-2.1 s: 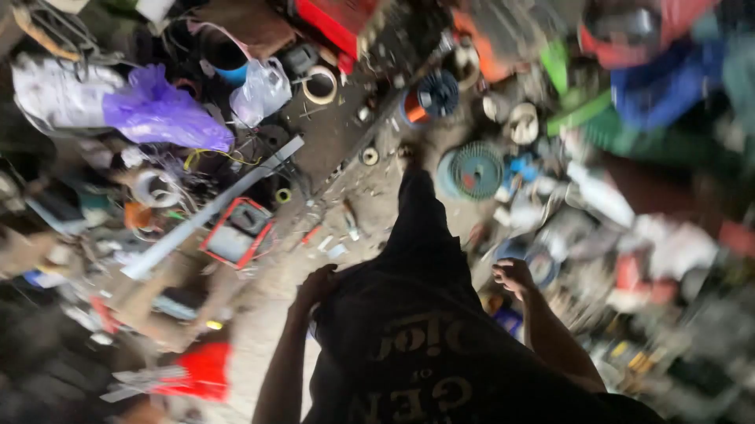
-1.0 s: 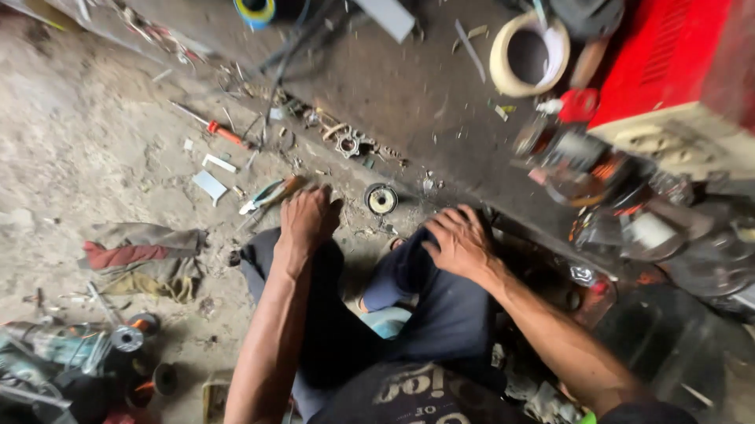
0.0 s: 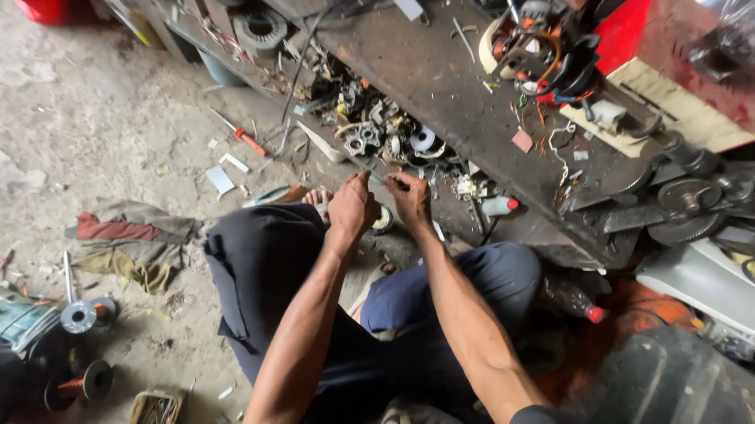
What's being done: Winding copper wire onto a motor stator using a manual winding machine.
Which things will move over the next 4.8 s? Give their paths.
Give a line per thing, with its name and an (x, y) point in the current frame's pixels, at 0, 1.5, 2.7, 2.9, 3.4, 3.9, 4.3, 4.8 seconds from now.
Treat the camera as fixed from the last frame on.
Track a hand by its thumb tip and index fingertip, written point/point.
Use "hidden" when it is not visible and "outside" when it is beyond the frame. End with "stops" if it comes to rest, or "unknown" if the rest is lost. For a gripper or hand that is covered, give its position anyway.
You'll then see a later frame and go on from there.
motor stator with copper coils: (533, 49) (533, 49) (533, 49) (533, 49) (533, 49) (533, 49) (533, 49) (523, 90)
hand-cranked geared winding machine: (678, 194) (678, 194) (678, 194) (678, 194) (678, 194) (678, 194) (667, 264) (665, 253)
thin copper wire strand: (377, 178) (414, 201) (479, 109) (486, 89) (594, 216) (524, 128) (476, 105) (469, 101)
left hand: (369, 198)/(369, 174) (422, 208)/(419, 204) (478, 112)/(486, 105) (475, 108)/(487, 87) (561, 232)/(589, 216) (488, 156)/(524, 126) (450, 118)/(473, 97) (446, 120)/(467, 100)
right hand: (383, 178)/(385, 177) (394, 241)/(421, 188) (415, 215)/(410, 203) (409, 222)/(414, 207) (376, 338)/(384, 337) (687, 332)/(669, 327) (740, 334)/(735, 320) (689, 281)/(706, 269)

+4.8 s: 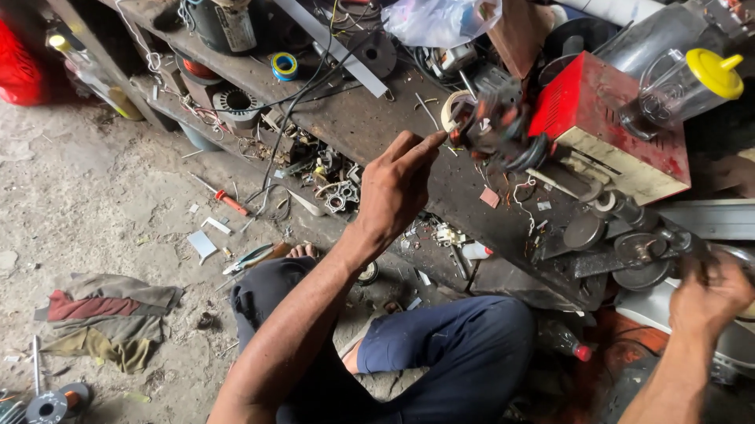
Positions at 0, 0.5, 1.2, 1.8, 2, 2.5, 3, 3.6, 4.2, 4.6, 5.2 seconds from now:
motor stator with copper coils: (492, 118) (493, 133) (484, 134) (494, 126) (490, 126) (499, 120) (495, 122) (494, 129) (495, 132) (491, 136) (499, 133)
right hand: (689, 263)/(700, 248) (655, 335)/(665, 314) (658, 278)/(661, 264) (735, 289)/(742, 274) (684, 280)/(698, 256) (734, 323)/(731, 304) (640, 305)/(650, 292) (693, 270)/(701, 248) (751, 305)/(743, 295) (651, 307)/(649, 290) (701, 274)/(710, 252)

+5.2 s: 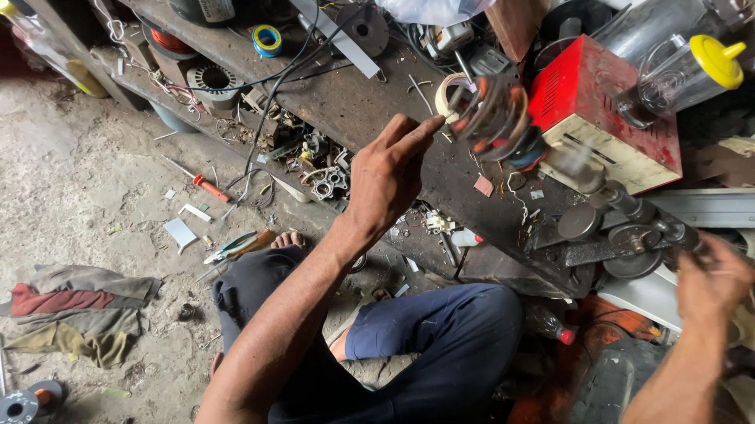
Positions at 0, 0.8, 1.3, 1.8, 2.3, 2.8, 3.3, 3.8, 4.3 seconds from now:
right hand: (680, 259)/(691, 237) (676, 263)/(690, 238) (713, 304)/(712, 280) (638, 307)/(634, 296) (668, 268)/(675, 245) (724, 290)/(726, 268) (637, 319)/(637, 297) (670, 270)/(677, 247) (720, 294)/(718, 274)

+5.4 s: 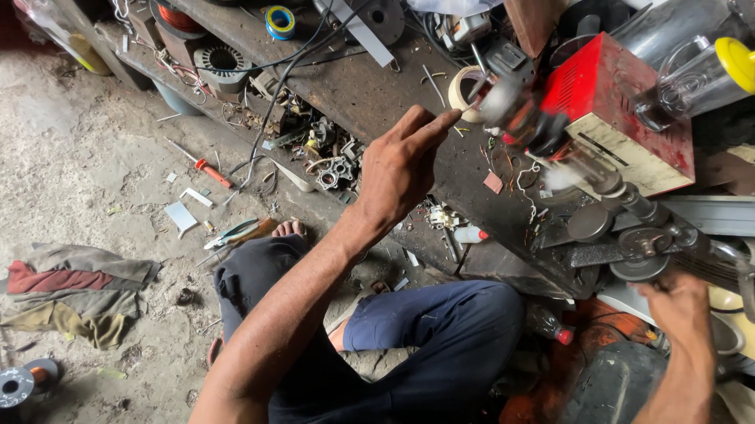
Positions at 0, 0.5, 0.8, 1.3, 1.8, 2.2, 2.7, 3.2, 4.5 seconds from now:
right hand: (641, 286)/(642, 273) (702, 268)/(719, 242) (639, 316)/(640, 306) (672, 272)/(675, 251) (734, 271)/(728, 255) (635, 302)/(632, 295) (733, 289)/(730, 272) (719, 269)/(724, 254) (650, 330)/(647, 304)

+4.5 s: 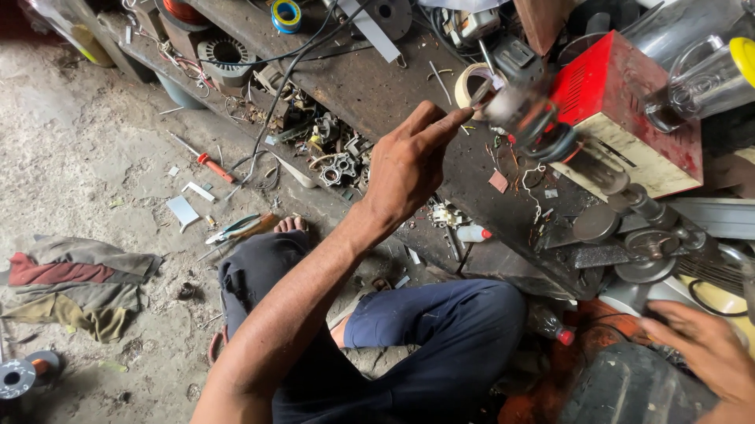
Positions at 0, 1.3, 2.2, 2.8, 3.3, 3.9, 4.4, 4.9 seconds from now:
right hand: (652, 330)/(650, 305) (639, 290)/(644, 296) (668, 333)/(663, 309) (638, 304)/(638, 288) (699, 265)/(709, 251) (737, 278)/(736, 260) (676, 330)/(670, 305) (651, 290)/(649, 276)

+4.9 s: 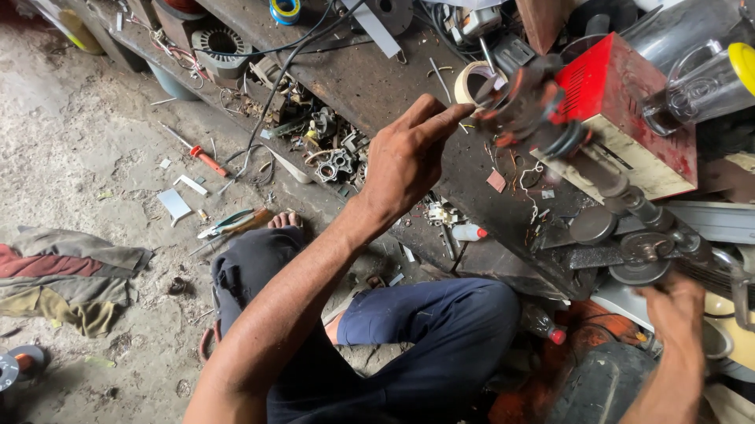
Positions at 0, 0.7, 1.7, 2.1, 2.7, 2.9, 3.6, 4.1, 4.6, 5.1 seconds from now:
right hand: (644, 291)/(642, 277) (641, 286)/(644, 276) (719, 319)/(713, 296) (639, 295)/(640, 281) (720, 315)/(729, 300) (721, 312)/(729, 297) (632, 295)/(634, 284) (718, 278)/(732, 258) (687, 335)/(679, 307) (640, 290)/(640, 279)

